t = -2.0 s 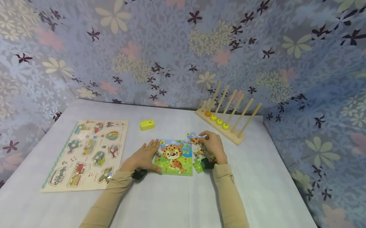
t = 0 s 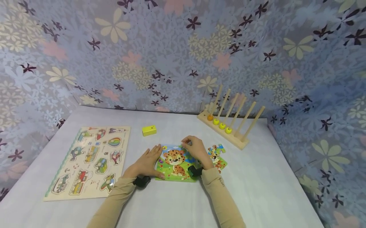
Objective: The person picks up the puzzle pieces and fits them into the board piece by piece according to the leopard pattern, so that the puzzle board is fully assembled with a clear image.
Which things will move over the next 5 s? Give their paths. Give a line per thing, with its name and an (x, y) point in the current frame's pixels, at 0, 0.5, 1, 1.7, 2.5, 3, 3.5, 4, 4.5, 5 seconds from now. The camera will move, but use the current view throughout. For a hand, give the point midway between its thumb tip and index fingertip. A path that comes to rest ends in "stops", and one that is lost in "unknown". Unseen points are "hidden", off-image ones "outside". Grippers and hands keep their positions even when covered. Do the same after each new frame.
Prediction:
corner puzzle piece with sun and ear: (194, 141) (193, 142) (199, 144) (188, 141) (167, 151) stops
right hand: (187, 144) (198, 140) (201, 142) (193, 136) (175, 149) (174, 149) (174, 149) (172, 151) (172, 151) (177, 146)

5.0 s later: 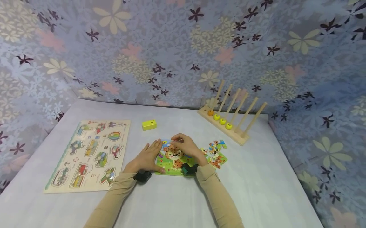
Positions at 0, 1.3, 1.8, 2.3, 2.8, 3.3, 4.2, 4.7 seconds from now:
blue and green edge puzzle piece: (214, 145) (213, 143) (189, 156) stops
corner puzzle piece with sky and leaves: (222, 144) (222, 144) (222, 144) (222, 144) (222, 144) (216, 147) (216, 147) (209, 143)
right hand: (177, 141) (219, 139) (193, 154) (190, 154) (196, 149) (218, 145) (222, 147) (217, 137)

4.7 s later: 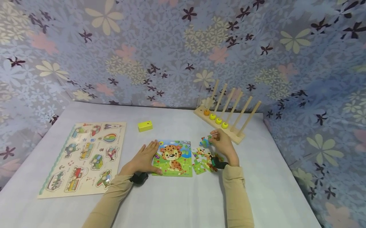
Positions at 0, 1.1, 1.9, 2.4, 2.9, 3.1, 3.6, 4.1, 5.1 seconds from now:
corner puzzle piece with sky and leaves: (205, 142) (186, 146) stops
puzzle piece with leopard face: (210, 155) hidden hidden hidden hidden hidden hidden (210, 154) (175, 151)
right hand: (214, 137) (186, 144) (184, 154) (184, 150) (184, 147) (185, 149) (195, 143) (211, 152) (181, 149)

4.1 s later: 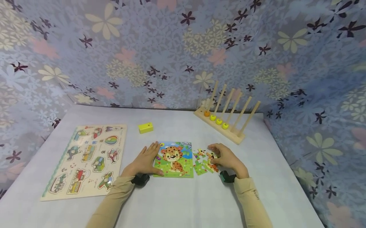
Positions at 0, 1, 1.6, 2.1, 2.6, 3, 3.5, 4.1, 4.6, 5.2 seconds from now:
puzzle piece with leopard face: (211, 155) (176, 153) (175, 156) stops
puzzle piece with leopard cheek and butterfly: (201, 153) (201, 153) (201, 153) (201, 153) (201, 153) (201, 152) (195, 140) (165, 153) (164, 157) (162, 158)
right hand: (212, 153) (182, 150) (179, 155) (183, 148) (203, 146) (203, 148) (201, 144) (175, 153) (176, 156) (177, 157)

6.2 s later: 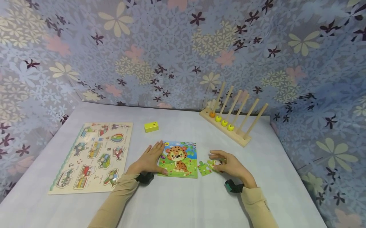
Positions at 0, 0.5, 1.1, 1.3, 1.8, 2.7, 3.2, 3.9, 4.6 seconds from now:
puzzle piece with leopard body: (217, 165) (218, 167) (219, 168) (211, 162) (184, 164) (180, 168) (178, 171) stops
green grass corner puzzle piece: (204, 169) (204, 169) (204, 169) (204, 169) (204, 169) (204, 169) (204, 169) (206, 166) (178, 155)
right hand: (215, 159) (223, 166) (221, 169) (217, 164) (190, 159) (184, 163) (198, 155) (209, 166) (186, 155)

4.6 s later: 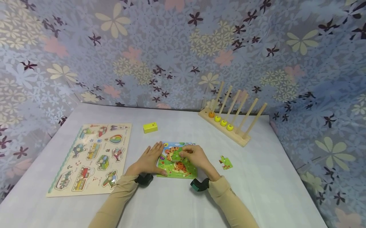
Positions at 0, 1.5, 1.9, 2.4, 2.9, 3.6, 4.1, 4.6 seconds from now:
green grass corner puzzle piece: (177, 155) (165, 170) stops
green corner puzzle piece with leopard tail: (226, 163) (226, 163) (226, 163) (226, 163) (226, 163) (225, 159) (212, 152) (202, 156)
right hand: (186, 155) (174, 166) (175, 165) (176, 163) (226, 149) (226, 156) (214, 146) (209, 150)

